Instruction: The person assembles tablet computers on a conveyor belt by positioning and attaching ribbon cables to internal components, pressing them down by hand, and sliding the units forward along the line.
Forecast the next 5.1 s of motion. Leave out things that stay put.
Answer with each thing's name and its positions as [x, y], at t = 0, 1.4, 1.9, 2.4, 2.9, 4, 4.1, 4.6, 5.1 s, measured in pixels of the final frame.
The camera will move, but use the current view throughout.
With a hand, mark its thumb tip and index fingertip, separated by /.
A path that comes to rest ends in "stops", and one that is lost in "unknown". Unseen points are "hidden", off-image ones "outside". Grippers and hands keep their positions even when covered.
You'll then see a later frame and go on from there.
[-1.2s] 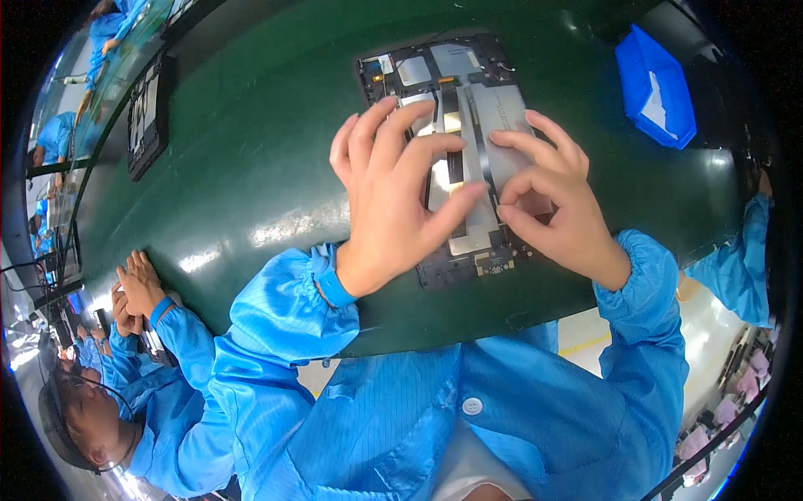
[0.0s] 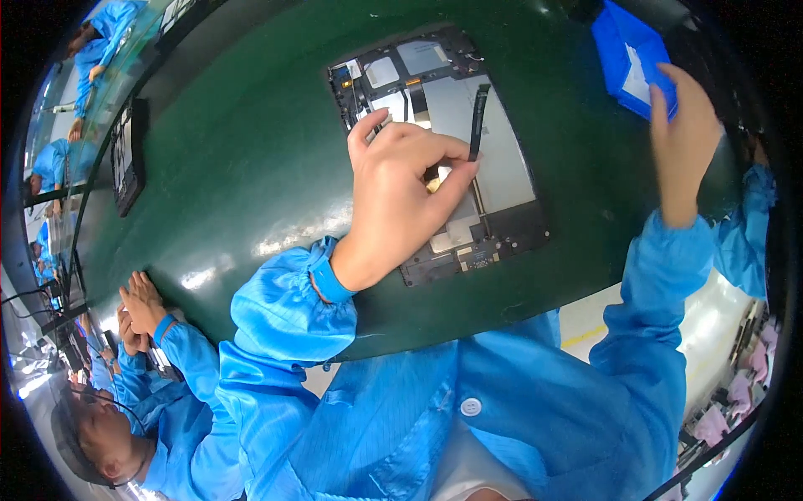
open tablet chassis: [439, 153] [439, 153] [439, 153] [439, 153] [439, 153] [439, 153] [439, 153] [439, 153] [421, 143]
thin black ribbon cable: [474, 153] [463, 162] [461, 163] [460, 164] [460, 165] [450, 144] [448, 144] [445, 131] [446, 140]
left hand: [465, 168]/[464, 165] [448, 173]/[443, 161] [451, 171]/[444, 164] [446, 174]/[433, 167] [436, 175]/[435, 165] [440, 159]/[414, 92] [431, 156]/[401, 90] [474, 268]/[486, 210] [431, 213]/[361, 130]
right hand: [653, 82]/[656, 70] [501, 229]/[487, 221] [500, 229]/[488, 221] [501, 231]/[486, 223] [499, 231]/[487, 224] [473, 243]/[473, 180] [474, 256]/[474, 192] [528, 134]/[523, 85] [513, 158]/[514, 114]

